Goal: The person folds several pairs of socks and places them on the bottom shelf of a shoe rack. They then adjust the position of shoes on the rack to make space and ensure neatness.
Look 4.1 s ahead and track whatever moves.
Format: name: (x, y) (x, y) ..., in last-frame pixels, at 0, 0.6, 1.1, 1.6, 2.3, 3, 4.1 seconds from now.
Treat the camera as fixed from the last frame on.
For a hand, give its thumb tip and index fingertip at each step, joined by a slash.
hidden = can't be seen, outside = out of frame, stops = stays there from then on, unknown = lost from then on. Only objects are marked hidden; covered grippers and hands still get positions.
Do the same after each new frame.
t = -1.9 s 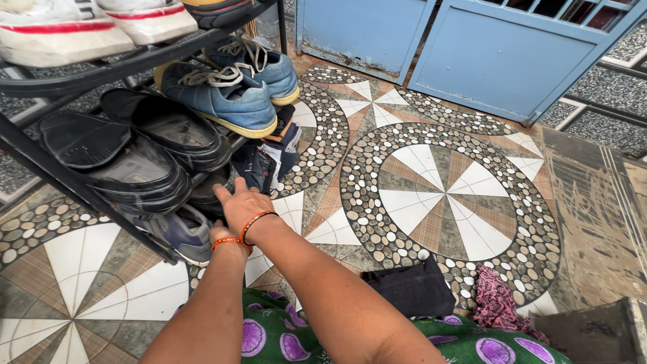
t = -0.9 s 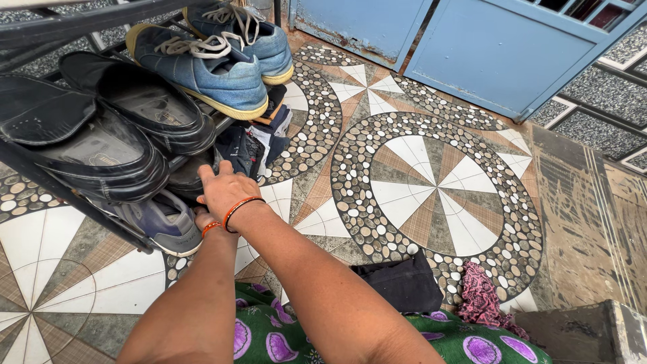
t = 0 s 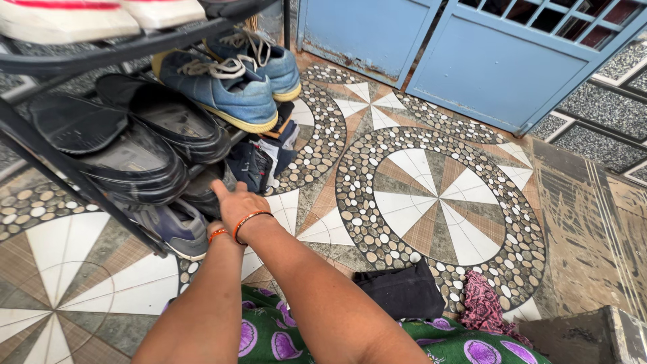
navy and grey sneaker: (174, 224) (162, 220) (147, 226) (147, 230) (154, 235) stops
left hand: (222, 220)/(223, 207) (196, 222)/(197, 222) (185, 218)/(199, 222) (192, 213)/(198, 225) (204, 200)/(219, 209) (189, 204)/(213, 205) (197, 202)/(209, 203)
right hand: (228, 214)/(216, 187) (216, 234)/(204, 201) (202, 216)/(191, 189) (219, 211)/(217, 192) (241, 212)/(246, 204) (231, 227)/(234, 221) (236, 216)/(237, 209)

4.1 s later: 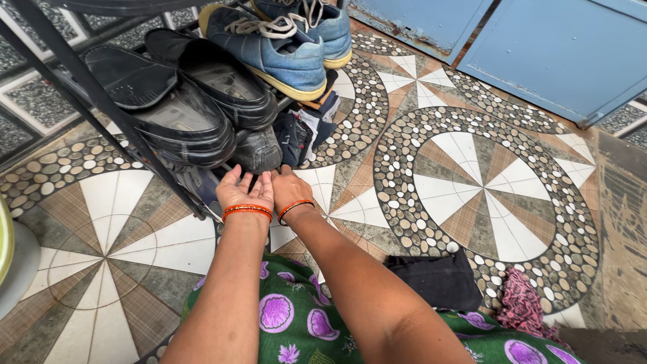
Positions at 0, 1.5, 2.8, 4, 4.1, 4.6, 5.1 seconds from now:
dark grey worn shoe: (256, 150) (250, 151) (242, 160) (246, 156) (244, 155) stops
left hand: (235, 165)/(246, 167) (272, 172)/(280, 172) (267, 186)/(273, 178) (258, 183)/(266, 175) (255, 186)/(262, 182) (246, 190)/(245, 192) (247, 189)/(241, 198)
right hand: (272, 182)/(273, 176) (279, 157)/(274, 143) (270, 172)/(265, 156) (269, 189)/(257, 150) (269, 190)/(263, 150) (270, 191)/(263, 150) (260, 195)/(260, 151)

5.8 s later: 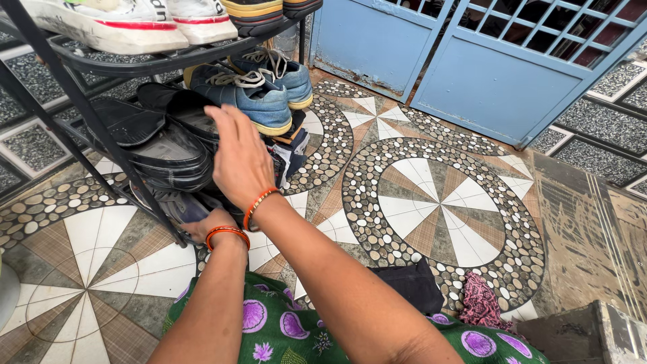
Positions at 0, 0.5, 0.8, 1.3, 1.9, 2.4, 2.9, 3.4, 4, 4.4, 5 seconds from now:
left hand: (219, 215)/(177, 226) (214, 188)/(147, 176) (213, 184)/(163, 154) (214, 192)/(175, 147) (212, 195)/(206, 145) (215, 193)/(202, 148) (236, 187)/(233, 146) (248, 185)/(240, 149) (256, 180)/(235, 148) (259, 185)/(248, 148) (260, 188)/(248, 147)
right hand: (227, 150)/(212, 113) (220, 170)/(206, 122) (218, 194)/(199, 139) (222, 161)/(218, 131) (216, 156)/(220, 139) (218, 164)/(215, 143) (245, 158)/(250, 131) (247, 141)/(248, 89) (237, 151)/(236, 112) (256, 128)/(262, 90) (259, 123)/(268, 89)

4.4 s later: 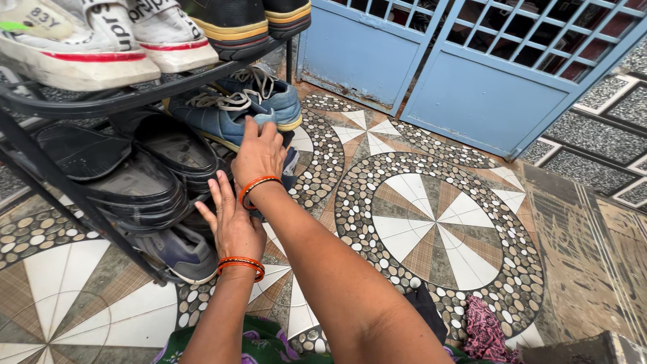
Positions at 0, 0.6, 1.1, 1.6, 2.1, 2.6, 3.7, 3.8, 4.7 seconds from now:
black leather loafer: (170, 148) (170, 148) (170, 148) (170, 148) (170, 148) (170, 148) (157, 150) (152, 150) (148, 167)
blue sneaker with yellow sole: (220, 119) (220, 122) (223, 124) (223, 124) (226, 124) (225, 125) (235, 127) stops
left hand: (249, 217)/(236, 179) (251, 219)/(236, 177) (250, 221)/(236, 179) (249, 221)/(235, 180) (250, 221)/(236, 179) (249, 222)/(234, 180) (217, 218)/(213, 210) (207, 222)/(211, 221) (203, 229)/(203, 204)
right hand: (245, 156)/(250, 116) (248, 150)/(257, 114) (243, 141)/(266, 132) (241, 137)/(264, 127) (250, 129)/(266, 126) (259, 126)/(265, 124) (185, 184)/(195, 163) (192, 191)/(195, 163) (213, 178)/(202, 147)

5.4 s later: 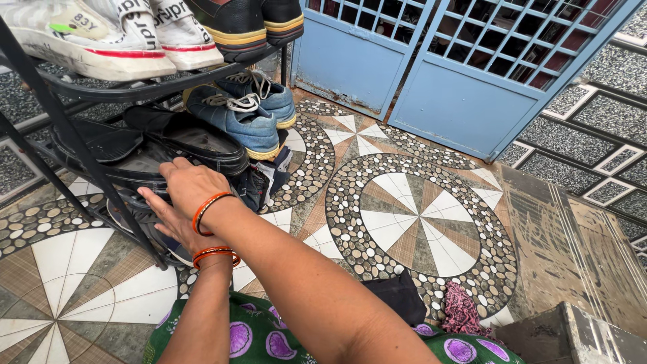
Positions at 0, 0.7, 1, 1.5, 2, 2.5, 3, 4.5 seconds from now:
black leather loafer: (129, 160) (131, 157) (128, 150) (111, 157) stops
white sneaker with red stripe: (91, 42) (91, 42) (91, 42) (91, 42) (91, 42) (91, 42) (91, 42) (83, 22)
left hand: (213, 183)/(141, 189) (227, 196)/(202, 175) (219, 201)/(206, 188) (192, 206)/(199, 187) (100, 1)/outside outside outside outside
right hand: (153, 198)/(167, 172) (191, 188)/(179, 165) (194, 194)/(175, 157) (206, 168)/(192, 123) (181, 107)/(164, 38) (170, 80)/(153, 0) (176, 46)/outside (86, 70)/(107, 24)

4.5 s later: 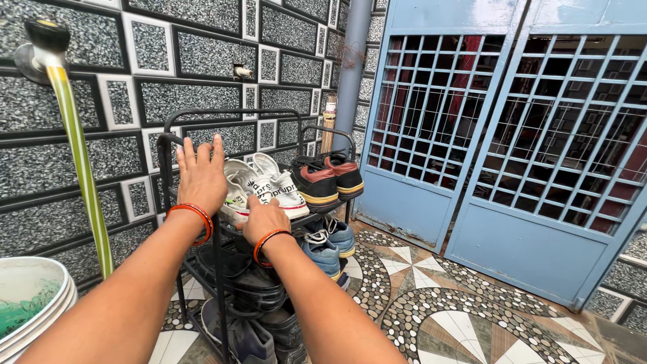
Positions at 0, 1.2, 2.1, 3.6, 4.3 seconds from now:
white sneaker with red stripe: (239, 200) (256, 197) (242, 197) (256, 202) (256, 202)
white sneaker with red stripe: (280, 190) (280, 190) (280, 190) (269, 177) (275, 183)
left hand: (214, 170)/(215, 136) (247, 198)/(260, 171) (220, 154)/(224, 137) (243, 158)/(232, 153) (243, 160)/(226, 161)
right hand: (238, 227)/(251, 203) (241, 231)/(264, 206) (240, 227)/(266, 204) (292, 198)/(278, 171) (298, 198)/(292, 164)

